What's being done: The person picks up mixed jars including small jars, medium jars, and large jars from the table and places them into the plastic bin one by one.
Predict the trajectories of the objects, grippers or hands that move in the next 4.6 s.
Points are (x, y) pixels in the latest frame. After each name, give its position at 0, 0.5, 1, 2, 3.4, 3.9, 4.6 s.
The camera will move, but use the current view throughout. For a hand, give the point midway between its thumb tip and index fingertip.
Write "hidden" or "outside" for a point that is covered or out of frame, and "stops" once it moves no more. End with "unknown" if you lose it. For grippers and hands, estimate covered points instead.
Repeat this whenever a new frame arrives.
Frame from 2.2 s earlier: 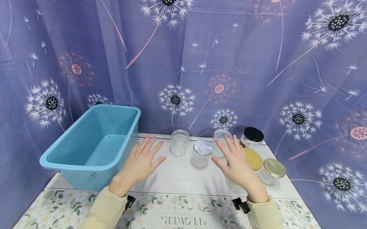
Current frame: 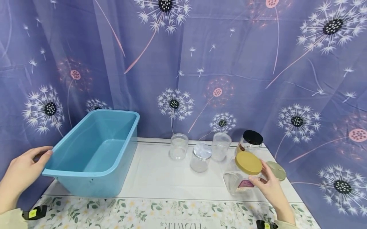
large clear jar with yellow lid: (243, 172) (243, 173) (241, 172) (242, 173) (235, 155) (201, 135) (148, 129)
right hand: (257, 167) (252, 170) (249, 172) (246, 175) (240, 153) (207, 135) (154, 129)

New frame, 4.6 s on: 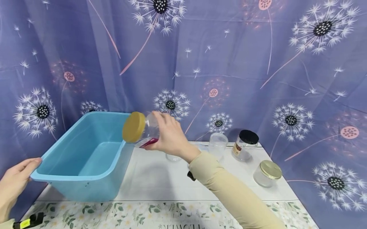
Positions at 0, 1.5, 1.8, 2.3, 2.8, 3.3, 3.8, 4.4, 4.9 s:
large clear jar with yellow lid: (144, 130) (77, 146) (77, 154) (78, 157) (79, 158) (90, 167) stops
right hand: (150, 130) (80, 145) (80, 151) (80, 154) (82, 155) (81, 150) (98, 145) (166, 141) (211, 142)

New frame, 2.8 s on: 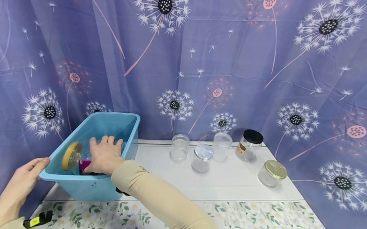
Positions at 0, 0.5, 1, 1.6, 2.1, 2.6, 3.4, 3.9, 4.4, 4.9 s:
large clear jar with yellow lid: (85, 158) (96, 167) stops
right hand: (88, 155) (87, 150) (104, 145) (172, 141) (216, 141) (248, 141) (262, 144) (258, 143) (254, 145) (254, 145)

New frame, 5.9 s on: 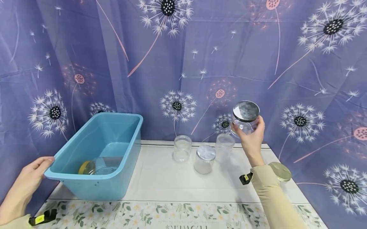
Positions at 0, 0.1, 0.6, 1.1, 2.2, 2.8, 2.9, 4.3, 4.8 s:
medium clear jar with black lid: (244, 119) (239, 117) (201, 118) (158, 127) (105, 133) (95, 139) (95, 141) (112, 149) (112, 149)
right hand: (247, 120) (241, 119) (205, 120) (164, 129) (109, 132) (99, 138) (100, 140) (107, 139) (133, 132)

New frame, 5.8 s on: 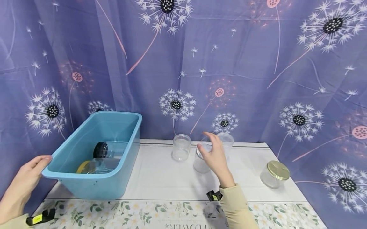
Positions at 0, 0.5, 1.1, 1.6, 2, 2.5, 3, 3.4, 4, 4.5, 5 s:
small glass jar with gold lid: (275, 174) (275, 174) (275, 174) (275, 174) (275, 174) (275, 174) (275, 175) (275, 175) (275, 173) (274, 160) (251, 147)
right hand: (202, 139) (220, 141) (244, 142) (282, 149) (296, 159) (291, 166) (283, 171) (282, 171) (281, 168) (279, 156) (255, 144)

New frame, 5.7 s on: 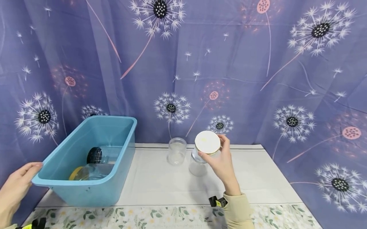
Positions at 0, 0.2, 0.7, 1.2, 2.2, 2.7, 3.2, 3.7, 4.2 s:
small glass jar with gold lid: (206, 147) (194, 147) (164, 143) (136, 139) (95, 142) (94, 150) (95, 151) (96, 155) (102, 165)
right hand: (210, 144) (196, 145) (163, 143) (132, 139) (83, 139) (83, 148) (86, 149) (86, 149) (97, 141)

